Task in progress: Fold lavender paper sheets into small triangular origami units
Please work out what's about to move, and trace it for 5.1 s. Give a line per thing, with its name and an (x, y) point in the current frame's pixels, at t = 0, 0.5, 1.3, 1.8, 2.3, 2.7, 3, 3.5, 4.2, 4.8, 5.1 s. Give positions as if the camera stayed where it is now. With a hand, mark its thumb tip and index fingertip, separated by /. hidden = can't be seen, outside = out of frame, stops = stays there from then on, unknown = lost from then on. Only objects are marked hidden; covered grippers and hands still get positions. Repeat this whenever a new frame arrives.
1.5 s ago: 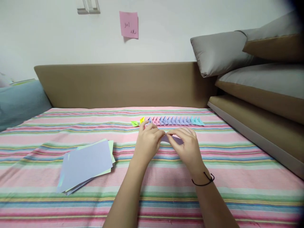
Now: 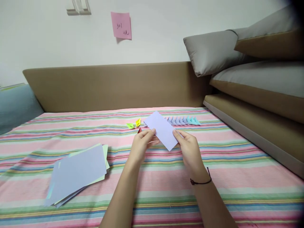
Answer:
lavender paper sheet: (161, 130) (159, 133) (163, 129) (173, 134) (171, 134) (166, 134) (165, 137) (164, 141) (165, 142) stops
left hand: (155, 128)/(158, 133) (160, 133)/(157, 139) (147, 133)/(155, 127) (169, 138)/(163, 122) (169, 138)/(168, 126) (156, 135)/(160, 126) (161, 136)/(162, 129) (163, 137)/(163, 138) (162, 138)/(162, 139) (158, 139)/(161, 141) (145, 135)/(147, 138)
right hand: (173, 129)/(168, 130) (155, 142)/(158, 125) (170, 132)/(169, 129) (171, 131)/(168, 127) (165, 137)/(165, 129) (166, 139)/(177, 116) (167, 136)/(166, 132) (167, 138)/(165, 139) (168, 138)/(167, 139) (168, 139)/(166, 142) (172, 137)/(171, 139)

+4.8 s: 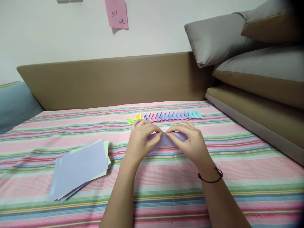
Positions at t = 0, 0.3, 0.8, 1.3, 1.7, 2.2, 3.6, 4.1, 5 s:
lavender paper sheet: (166, 139) (166, 137) (168, 139) (167, 134) (168, 131) (168, 133) (165, 129) (165, 127) (163, 126)
left hand: (159, 133)/(162, 135) (145, 130)/(147, 132) (165, 131)/(167, 134) (160, 132)/(163, 133) (135, 122)/(138, 122) (162, 131)/(168, 124) (162, 129)/(164, 126) (152, 124)/(143, 115) (162, 125)/(163, 126)
right hand: (169, 133)/(167, 136) (173, 131)/(172, 133) (170, 132)/(168, 133) (169, 132)/(168, 129) (175, 130)/(172, 132) (169, 131)/(168, 134) (171, 127)/(173, 132) (182, 122)/(180, 118) (167, 128)/(175, 113)

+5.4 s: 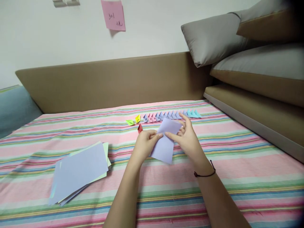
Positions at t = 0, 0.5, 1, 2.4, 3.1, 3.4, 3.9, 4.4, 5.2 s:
lavender paper sheet: (165, 139) (167, 136) (165, 139) (164, 125) (165, 118) (154, 121) (159, 119) (161, 119) (157, 120)
left hand: (164, 134)/(162, 142) (146, 131)/(149, 137) (159, 132)/(161, 135) (158, 124)/(151, 117) (156, 122)/(164, 120) (153, 123)/(154, 119) (162, 127)/(164, 125) (159, 124)/(161, 121) (156, 125)/(152, 114)
right hand: (167, 132)/(178, 113) (177, 126)/(179, 125) (168, 132)/(166, 131) (178, 121)/(181, 125) (168, 132)/(163, 130) (166, 136)/(158, 141) (172, 126)/(172, 126) (174, 123)/(177, 122) (161, 128)/(160, 128)

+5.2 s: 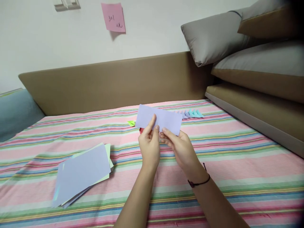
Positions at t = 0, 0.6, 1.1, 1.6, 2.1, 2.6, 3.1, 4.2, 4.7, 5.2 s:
lavender paper sheet: (159, 120) (161, 121) (171, 114) (165, 118) (176, 117) (163, 119) (162, 117) (157, 121) (158, 117) (161, 117)
left hand: (159, 126)/(154, 115) (144, 121)/(140, 114) (146, 119)/(149, 117) (157, 124)/(155, 127) (136, 119)/(139, 122) (160, 124)/(159, 132) (163, 124)/(164, 129) (155, 124)/(140, 108) (158, 127)/(158, 118) (170, 130)/(165, 121)
right hand: (164, 129)/(162, 128) (165, 129)/(165, 134) (173, 124)/(173, 127) (169, 127)/(169, 130) (174, 125)/(175, 128) (163, 131)/(162, 130) (169, 127)/(170, 130) (171, 133)/(168, 132) (178, 126)/(176, 126) (181, 121)/(182, 120)

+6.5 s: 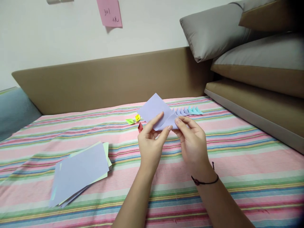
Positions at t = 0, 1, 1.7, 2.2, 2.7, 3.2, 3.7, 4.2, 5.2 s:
lavender paper sheet: (159, 113) (164, 115) (166, 115) (157, 114) (149, 118) (150, 118) (144, 123) stops
left hand: (172, 126)/(164, 113) (169, 125)/(158, 114) (163, 124)/(162, 124) (167, 124)/(162, 121) (158, 120)/(154, 118) (158, 121)/(155, 116) (157, 120)/(155, 119) (157, 121)/(155, 121) (154, 120)/(153, 121)
right hand: (178, 119)/(178, 118) (175, 121)/(175, 121) (177, 120)/(177, 120) (171, 123)/(171, 121) (165, 126)/(166, 123) (167, 125)/(167, 125) (162, 128)/(163, 125) (160, 128)/(160, 124) (159, 128)/(159, 127)

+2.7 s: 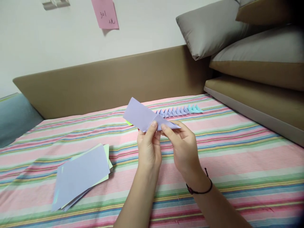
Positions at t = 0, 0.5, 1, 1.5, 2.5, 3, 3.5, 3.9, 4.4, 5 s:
lavender paper sheet: (147, 118) (148, 119) (143, 124) (142, 125) (142, 124) (140, 124) (138, 124) stops
left hand: (156, 121)/(153, 118) (157, 121)/(154, 117) (156, 121)/(153, 120) (156, 121)/(154, 121) (153, 121)/(152, 121) (150, 121)/(149, 121) (148, 121)/(148, 121) (148, 121)/(148, 121) (149, 120)/(148, 121) (146, 120)/(146, 120)
right hand: (164, 126)/(165, 123) (166, 125)/(165, 125) (160, 129)/(161, 125) (159, 129)/(159, 124) (158, 129)/(158, 127) (159, 129)/(160, 126) (161, 128)/(161, 127) (160, 128)/(161, 126) (161, 127)/(160, 127) (160, 127)/(158, 130)

